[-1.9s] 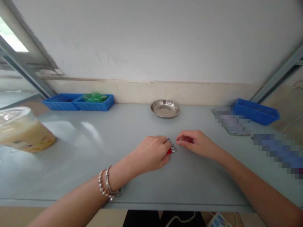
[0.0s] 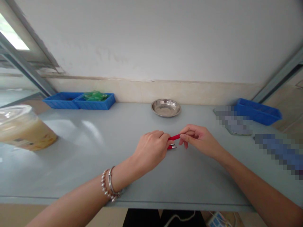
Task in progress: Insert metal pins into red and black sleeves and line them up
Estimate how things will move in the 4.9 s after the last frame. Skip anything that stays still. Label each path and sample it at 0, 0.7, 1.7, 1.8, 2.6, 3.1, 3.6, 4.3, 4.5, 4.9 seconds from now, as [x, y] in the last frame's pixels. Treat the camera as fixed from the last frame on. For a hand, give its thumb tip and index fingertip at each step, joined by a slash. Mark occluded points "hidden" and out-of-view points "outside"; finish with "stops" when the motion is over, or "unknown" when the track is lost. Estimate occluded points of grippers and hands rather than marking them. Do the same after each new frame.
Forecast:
pen with red sleeve: [174, 137] [171, 156] stops
pen with red sleeve: [169, 148] hidden [170, 145] [171, 142] [173, 140] [172, 139] [173, 140] [174, 140] [174, 140] [176, 141]
silver metal pen tip: [174, 148] [174, 148] [176, 145] [178, 141] [181, 137] [179, 138] [180, 138] stops
left hand: [172, 142]/[168, 142] [169, 159]/[166, 155] [166, 146]/[163, 146] [169, 145]/[164, 145] [170, 142]/[167, 142] [170, 142]/[167, 141] [173, 144]/[171, 142] [174, 143]/[172, 142] stops
right hand: [180, 136]/[180, 137] [186, 138]/[186, 140] [178, 140]/[179, 142] [177, 140]/[177, 145] [176, 142]/[176, 141] [177, 140]/[178, 143] [178, 142]/[178, 141] [179, 137]/[180, 140] [179, 140]/[180, 140] [181, 141]/[181, 140]

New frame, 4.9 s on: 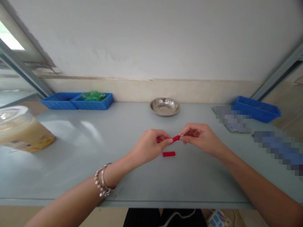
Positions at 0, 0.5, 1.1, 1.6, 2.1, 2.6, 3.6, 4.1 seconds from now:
pen with red sleeve: [175, 139] [174, 139] [173, 140] [170, 143] [169, 147] stops
pen with red sleeve: hidden hidden hidden hidden [166, 141] [164, 140] [169, 138] [171, 137]
silver metal pen tip: hidden hidden hidden [170, 140] [170, 140] [170, 140] [175, 138] [178, 136]
left hand: [173, 140]/[172, 143] [172, 139]/[171, 141] [170, 140]/[169, 143] [168, 144]/[165, 146] [168, 147]/[165, 148] [160, 140]/[163, 143] [167, 139]/[166, 140] [169, 139]/[168, 139]
right hand: [180, 139]/[180, 138] [179, 140]/[180, 139] [178, 140]/[180, 139] [187, 138]/[187, 139] [187, 140]/[187, 142] [187, 139]/[186, 139] [175, 138]/[175, 142] [176, 137]/[180, 142]

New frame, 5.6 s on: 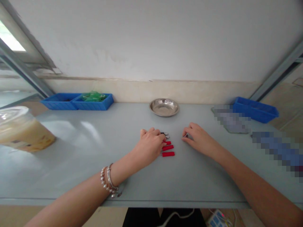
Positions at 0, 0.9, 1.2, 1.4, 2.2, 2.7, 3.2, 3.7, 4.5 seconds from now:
pen with black sleeve: [164, 137] [162, 138] [162, 137] [164, 135] [173, 134] [172, 134] [173, 134] [173, 136] [165, 134]
silver metal pen tip: [168, 137] [168, 138] [168, 138] [169, 135] [180, 133] [180, 133] [181, 133] [181, 135] [185, 130]
left hand: [164, 142]/[164, 145] [160, 139]/[161, 137] [160, 140]/[159, 139] [162, 136]/[160, 137] [170, 137]/[170, 136] [170, 137]/[170, 132] [168, 135]/[168, 136] [169, 137]/[169, 138] [163, 135]/[161, 135]
right hand: [184, 138]/[184, 138] [182, 136]/[182, 134] [180, 137]/[180, 136] [178, 136]/[178, 136] [178, 133]/[182, 141] [179, 133]/[180, 139] [179, 136]/[178, 134] [179, 136]/[180, 137] [185, 132]/[183, 131]

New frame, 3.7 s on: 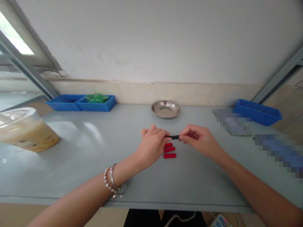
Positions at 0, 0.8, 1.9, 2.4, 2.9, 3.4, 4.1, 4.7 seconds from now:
pen with black sleeve: [173, 137] [165, 136] [165, 140] stops
pen with black sleeve: hidden hidden [162, 136] [172, 136] [173, 135] stops
silver metal pen tip: [181, 137] [186, 132] hidden hidden hidden hidden hidden hidden
silver metal pen tip: hidden hidden [168, 137] [180, 136] stops
left hand: [169, 138]/[169, 140] [163, 137]/[161, 136] [157, 137]/[157, 136] [168, 137]/[168, 137] [168, 137]/[169, 137] [168, 136]/[169, 137] [169, 136]/[171, 137] [169, 136]/[171, 134]
right hand: [179, 138]/[181, 139] [185, 134]/[184, 133] [184, 139]/[182, 137] [179, 133]/[180, 142] [178, 138]/[178, 134] [178, 137]/[179, 135] [181, 136]/[181, 136] [180, 135]/[182, 136]

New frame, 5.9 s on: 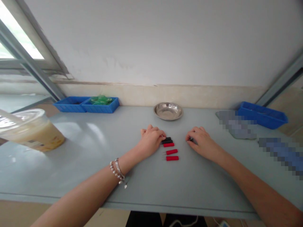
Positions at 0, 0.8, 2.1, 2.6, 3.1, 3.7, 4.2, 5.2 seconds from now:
pen with red sleeve: [172, 158] [172, 158] [174, 157] [174, 154] [176, 142] [175, 141] stops
left hand: [163, 137]/[165, 139] [167, 134]/[168, 133] [179, 159]/[172, 157] [175, 157]/[169, 156] [173, 147]/[172, 144] [171, 145]/[173, 143] stops
right hand: [189, 140]/[187, 142] [186, 140]/[183, 138] [193, 142]/[197, 143] [193, 144]/[193, 146] [184, 142]/[183, 141] [182, 143]/[183, 141] [182, 140]/[183, 145] [182, 142]/[181, 139]

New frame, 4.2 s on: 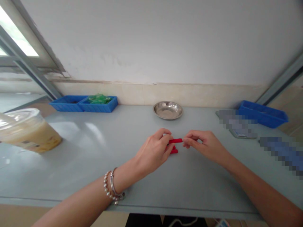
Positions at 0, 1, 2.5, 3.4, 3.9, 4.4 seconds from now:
pen with red sleeve: [176, 141] [176, 139] [173, 143] [167, 138] [163, 134] [163, 134]
pen with red sleeve: [174, 151] [174, 151] [174, 151] [174, 151] [175, 149] [175, 143]
left hand: [172, 144]/[172, 141] [173, 144]/[172, 142] [171, 146]/[169, 144] [175, 154]/[173, 149] [173, 153]/[171, 151] [174, 147]/[174, 143]
right hand: [184, 140]/[184, 145] [183, 142]/[182, 138] [192, 140]/[195, 140] [193, 140]/[193, 140] [187, 142]/[187, 140] [183, 144]/[184, 141]

